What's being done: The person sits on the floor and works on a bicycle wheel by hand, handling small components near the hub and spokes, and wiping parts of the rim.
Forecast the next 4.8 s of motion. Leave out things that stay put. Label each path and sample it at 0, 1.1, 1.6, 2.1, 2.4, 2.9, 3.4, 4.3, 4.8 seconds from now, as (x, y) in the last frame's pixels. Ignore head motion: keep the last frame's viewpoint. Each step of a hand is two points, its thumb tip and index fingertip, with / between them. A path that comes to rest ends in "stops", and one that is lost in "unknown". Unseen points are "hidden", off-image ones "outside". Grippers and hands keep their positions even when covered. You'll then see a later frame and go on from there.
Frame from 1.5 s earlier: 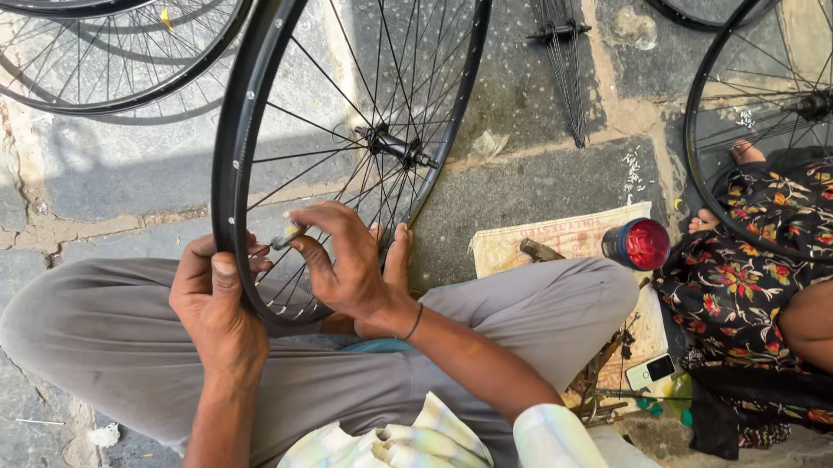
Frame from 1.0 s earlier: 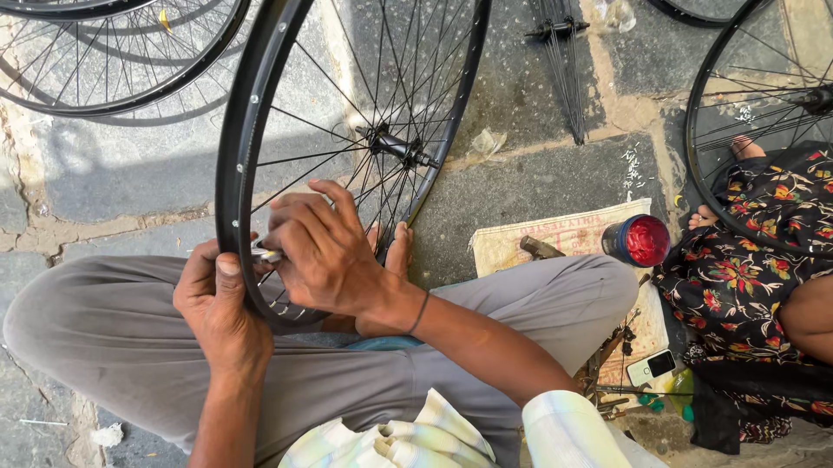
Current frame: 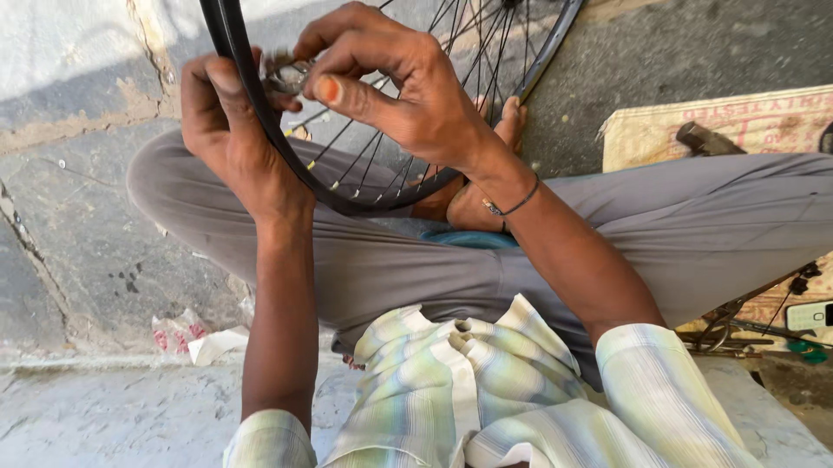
black spoked bicycle wheel: (423, 26) (400, 69) (493, 47) outside outside (464, 16) (483, 9) (438, 35) (462, 54)
round metal spoke wrench: (289, 75) hidden hidden hidden hidden hidden hidden (382, 105) (367, 110)
left hand: (220, 78)/(250, 71) (242, 90)/(260, 40) (354, 96)/(356, 54) outside (434, 4)/outside (400, 20)/outside outside (266, 126)/(313, 98) (283, 146)/(313, 103)
right hand: (309, 96)/(290, 60) (472, 121)/(478, 113) unknown

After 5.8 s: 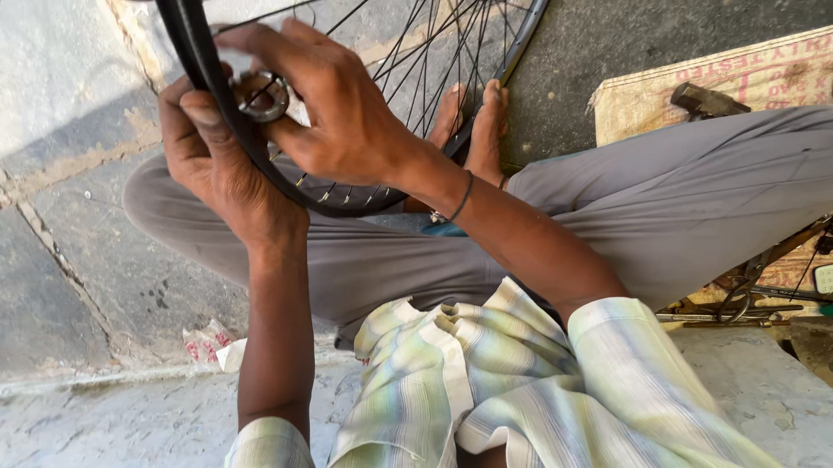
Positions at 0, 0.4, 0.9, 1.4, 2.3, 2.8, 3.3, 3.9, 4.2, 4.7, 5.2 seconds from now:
black spoked bicycle wheel: (391, 52) (402, 44) (408, 41) (409, 29) (400, 3) (342, 15) (368, 41) (376, 49) (379, 55) (394, 49) (404, 40)
round metal spoke wrench: (262, 96) (271, 101) (269, 85) (277, 92) (320, 93) (348, 47) (309, 99) (299, 116) (312, 115) (303, 114) (323, 116)
left hand: (204, 111)/(229, 90) (199, 110)/(224, 90) (212, 103)/(245, 98) (221, 100)/(257, 93) (265, 112)/(295, 96) (209, 16)/(271, 68) (251, 125)/(283, 113) (250, 128)/(277, 108) (253, 137)/(279, 116) (251, 119)/(289, 118) (267, 132)/(284, 107)
right hand: (263, 109)/(228, 51) (295, 123)/(260, 71) (288, 70)/(250, 20) (294, 98)/(285, 62) (311, 103)/(315, 70) (353, 85)/(370, 41) (317, 130)/(315, 96) (314, 133)/(294, 101) (321, 136)/(292, 90) (321, 140)/(325, 110) (330, 119)/(314, 76)

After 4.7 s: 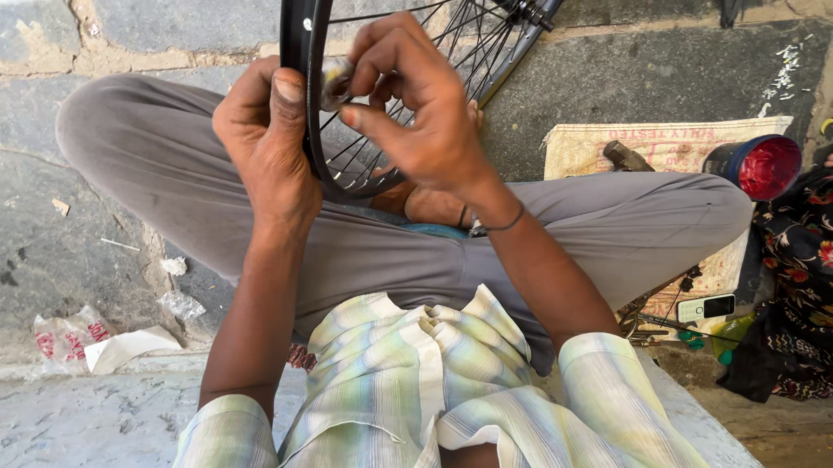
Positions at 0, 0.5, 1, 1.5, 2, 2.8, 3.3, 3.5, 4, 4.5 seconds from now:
black spoked bicycle wheel: (442, 39) (459, 32) (442, 46) (438, 50) (443, 67) (465, 47) (422, 76) (421, 51) (421, 53) (434, 50)
round metal spoke wrench: (335, 81) (346, 88) (341, 82) (337, 80) (350, 95) (350, 94) (382, 51) (343, 103) (314, 111) (322, 90)
left hand: (281, 72)/(307, 82) (304, 90)/(310, 69) (303, 80)/(330, 55) (285, 53)/(310, 69) (307, 84)/(334, 82) (313, 76)/(314, 95) (257, 24)/(303, 81) (272, 116)/(309, 132) (275, 107)/(285, 98) (273, 113)/(302, 93)
right hand: (345, 113)/(360, 83) (348, 94)/(350, 44) (332, 103)/(357, 74) (339, 86)/(360, 80) (378, 116)/(369, 99) (360, 73)/(353, 58) (368, 90)/(412, 41) (357, 137)/(345, 80) (315, 133)/(298, 81) (321, 116)/(325, 64)

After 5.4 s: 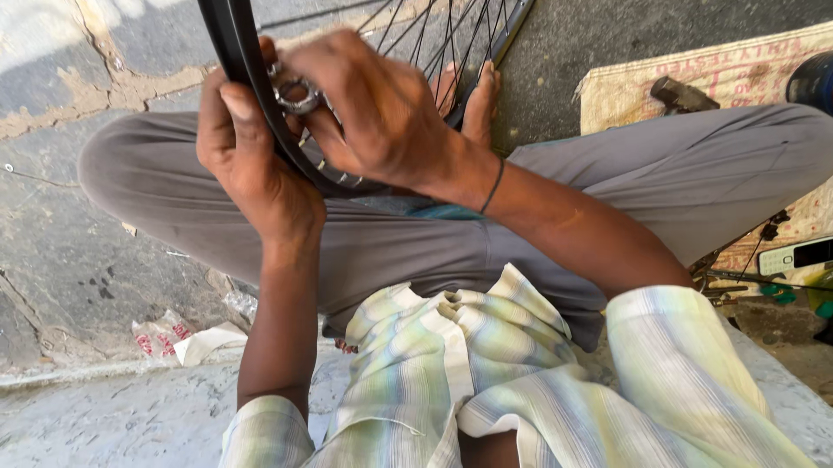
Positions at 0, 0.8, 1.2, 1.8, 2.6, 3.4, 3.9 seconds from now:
black spoked bicycle wheel: (397, 32) (400, 34) (403, 42) (408, 28) (410, 39) (402, 9) (380, 40)
round metal spoke wrench: (294, 88) (290, 81) (293, 78) (311, 80) (312, 60) (293, 79) (322, 101)
left hand: (245, 107)/(275, 63) (236, 83)/(272, 94) (240, 88)/(273, 79) (261, 100)/(294, 64) (248, 89)/(251, 52) (233, 89)/(280, 67) (153, 68)/(215, 49)
right hand: (298, 96)/(306, 65) (287, 113)/(316, 99) (318, 114)/(318, 87) (320, 110)/(305, 39) (338, 107)/(315, 33) (317, 99)/(288, 40) (319, 111)/(321, 78)

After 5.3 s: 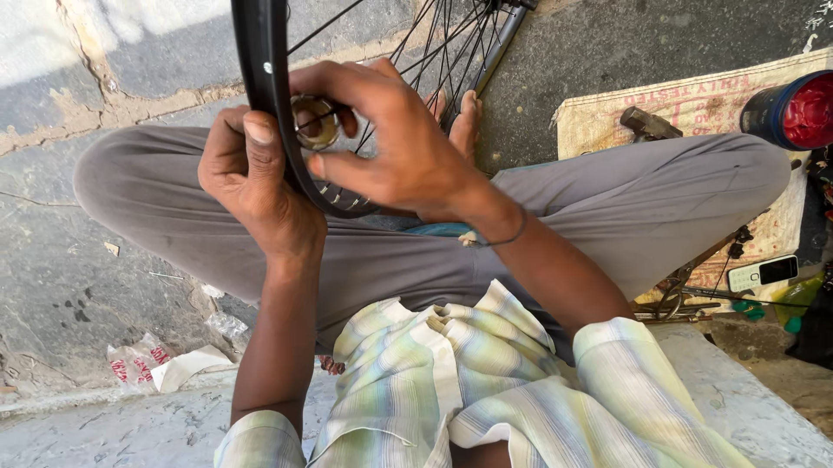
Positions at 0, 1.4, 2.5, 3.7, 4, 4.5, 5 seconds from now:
black spoked bicycle wheel: (404, 45) (411, 57) (402, 50) (401, 45) (389, 66) (380, 38) (381, 51)
round metal spoke wrench: (312, 122) (314, 101) (305, 109) (314, 93) (334, 73) (272, 112) (278, 110)
left hand: (257, 125)/(278, 119) (247, 105)/(292, 108) (237, 106)/(285, 130) (213, 82)/(244, 84) (221, 110)/(278, 120) (220, 135)/(243, 137) (222, 138)/(237, 121)
right hand: (320, 171)/(295, 105) (345, 154)/(321, 81) (319, 146)/(292, 93) (322, 115)/(320, 72) (341, 122)/(359, 55) (292, 129)/(273, 107) (291, 105)/(251, 58)

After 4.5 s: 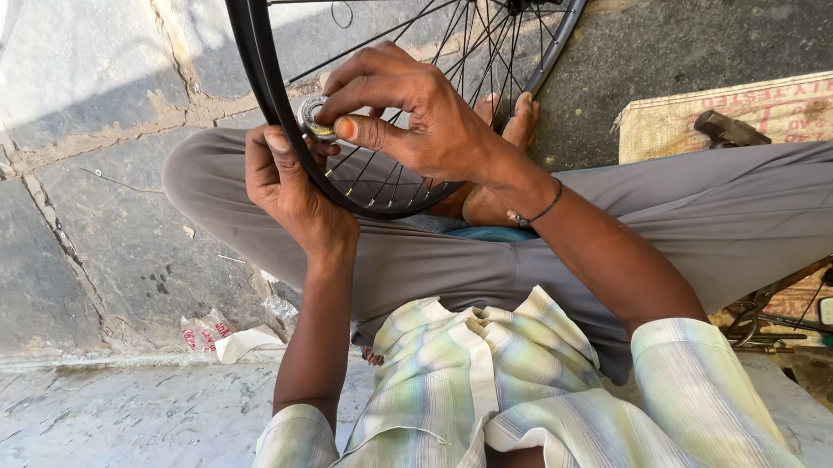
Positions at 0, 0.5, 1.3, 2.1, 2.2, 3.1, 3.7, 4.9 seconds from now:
round metal spoke wrench: (319, 117) (325, 115) (333, 100) (325, 123) (319, 122) (333, 112) stops
left hand: (273, 138)/(294, 140) (275, 141)/(289, 126) (273, 133)/(290, 124) (282, 139)/(294, 124) (279, 140)/(290, 122) (287, 131)/(312, 97) (280, 123)/(311, 109) (276, 120)/(304, 120)
right hand: (336, 133)/(321, 113) (338, 110)/(304, 68) (341, 122)/(322, 83) (335, 115)/(322, 85) (331, 142)/(304, 93) (355, 114)/(353, 106) (342, 150)/(347, 120) (331, 116)/(306, 63)

